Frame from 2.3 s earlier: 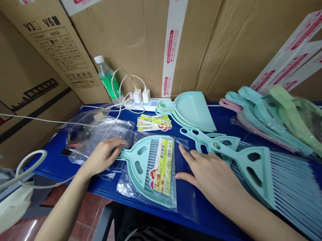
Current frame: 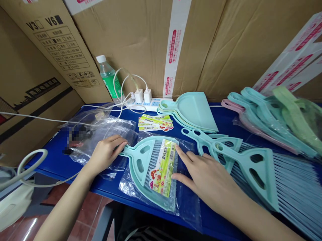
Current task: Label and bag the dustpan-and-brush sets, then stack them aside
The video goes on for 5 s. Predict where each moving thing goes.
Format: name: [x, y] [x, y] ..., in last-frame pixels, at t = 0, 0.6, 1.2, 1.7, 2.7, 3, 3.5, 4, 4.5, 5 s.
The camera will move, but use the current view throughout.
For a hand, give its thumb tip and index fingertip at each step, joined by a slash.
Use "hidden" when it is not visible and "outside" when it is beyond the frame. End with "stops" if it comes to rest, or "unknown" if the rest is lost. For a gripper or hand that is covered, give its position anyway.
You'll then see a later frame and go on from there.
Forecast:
teal dustpan-and-brush set in a labelled clear bag: [154, 167] [154, 168] [154, 168] [154, 169] [157, 162] [159, 159] [159, 152] stops
left hand: [125, 143]/[127, 148] [125, 142]/[127, 148] [125, 143]/[126, 148] [122, 141]/[125, 141] [133, 126]/[142, 130] [141, 123]/[152, 125] [150, 117]/[161, 118] [151, 143]/[157, 143] [145, 174]/[153, 173] [141, 177]/[148, 173]
right hand: [169, 170]/[173, 147] [165, 171]/[173, 146] [162, 175]/[165, 150] [196, 155]/[171, 148] [196, 160]/[188, 165] [194, 166]/[185, 167] [194, 172]/[184, 174] [194, 172]/[184, 175] [190, 173]/[185, 177] [188, 169]/[183, 176]

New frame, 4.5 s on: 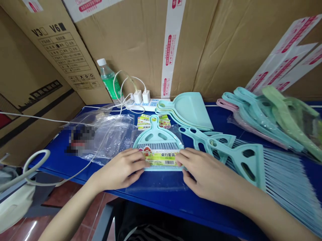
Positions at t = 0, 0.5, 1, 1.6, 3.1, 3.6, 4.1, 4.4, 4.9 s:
left hand: [144, 169]/[152, 169] [140, 172]/[147, 168] [136, 173]/[141, 172] [134, 172]/[140, 174] [127, 174]/[138, 175] [126, 175]/[137, 178] [132, 172]/[136, 177] [138, 175]/[141, 172] [136, 170]/[140, 172]
right hand: [186, 168]/[181, 171] [184, 165]/[180, 171] [189, 168]/[181, 172] [190, 169]/[187, 175] [185, 165]/[186, 169] [194, 165]/[187, 174] [196, 173]/[185, 173] [186, 175]/[183, 171] [186, 179]/[186, 175]

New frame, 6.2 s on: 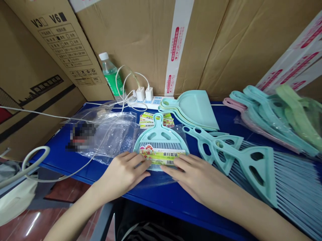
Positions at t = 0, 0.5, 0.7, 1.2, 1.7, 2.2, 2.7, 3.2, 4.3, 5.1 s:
left hand: [150, 170]/[150, 163] [148, 167]/[153, 164] [149, 168]/[153, 165] [149, 166]/[151, 167] [140, 167]/[144, 170] [138, 169]/[143, 172] [141, 171]/[142, 174] [139, 171]/[139, 176] [129, 175]/[139, 175] [143, 173]/[140, 173]
right hand: [175, 173]/[161, 169] [175, 173]/[162, 170] [174, 174]/[160, 169] [171, 176]/[161, 173] [172, 174]/[165, 175] [174, 174]/[167, 179] [177, 173]/[172, 179] [179, 173]/[179, 183] [179, 176]/[179, 179] [179, 171]/[181, 178]

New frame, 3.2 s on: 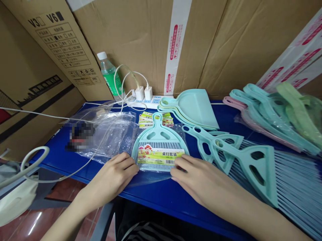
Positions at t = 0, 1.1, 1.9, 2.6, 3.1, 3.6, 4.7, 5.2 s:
left hand: [137, 171]/[138, 176] [128, 175]/[138, 175] [142, 173]/[139, 173] [139, 163]/[141, 165] [141, 159]/[141, 161] [141, 157]/[141, 160] [140, 160]/[145, 155] [149, 182]/[159, 162]
right hand: [178, 173]/[178, 183] [178, 175]/[179, 179] [178, 171]/[181, 177] [182, 163]/[183, 175] [185, 161]/[178, 168] [188, 160]/[173, 162] [172, 161]/[161, 159] [174, 160]/[163, 158]

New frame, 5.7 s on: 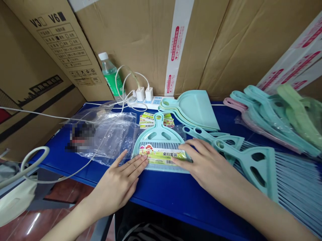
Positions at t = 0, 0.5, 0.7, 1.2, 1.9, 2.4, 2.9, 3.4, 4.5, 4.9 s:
left hand: [136, 177]/[152, 163] [132, 172]/[148, 162] [134, 173]/[149, 162] [140, 174]/[149, 164] [143, 172]/[151, 163] [148, 172]/[152, 161] [161, 191]/[162, 163] [161, 183]/[159, 161] [147, 175]/[152, 164] [147, 174]/[155, 165]
right hand: [186, 160]/[173, 160] [199, 159]/[183, 163] [201, 159]/[183, 164] [200, 158]/[186, 166] [181, 164]/[174, 168] [167, 175]/[155, 165] [168, 175]/[158, 165] [175, 167]/[165, 163] [183, 167]/[168, 164] [187, 168]/[171, 165]

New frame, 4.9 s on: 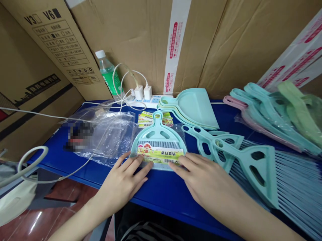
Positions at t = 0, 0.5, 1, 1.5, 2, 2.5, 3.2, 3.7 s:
left hand: [145, 174]/[153, 164] [145, 173]/[153, 164] [145, 173]/[152, 164] [148, 173]/[156, 161] [149, 174]/[151, 159] [136, 172]/[140, 158] [133, 161]/[139, 159] [129, 152]/[125, 127]
right hand: [186, 168]/[169, 165] [187, 167]/[173, 168] [187, 168]/[174, 169] [168, 172]/[157, 161] [176, 167]/[165, 163] [181, 166]/[171, 166] [182, 153]/[178, 143] [187, 153]/[177, 131]

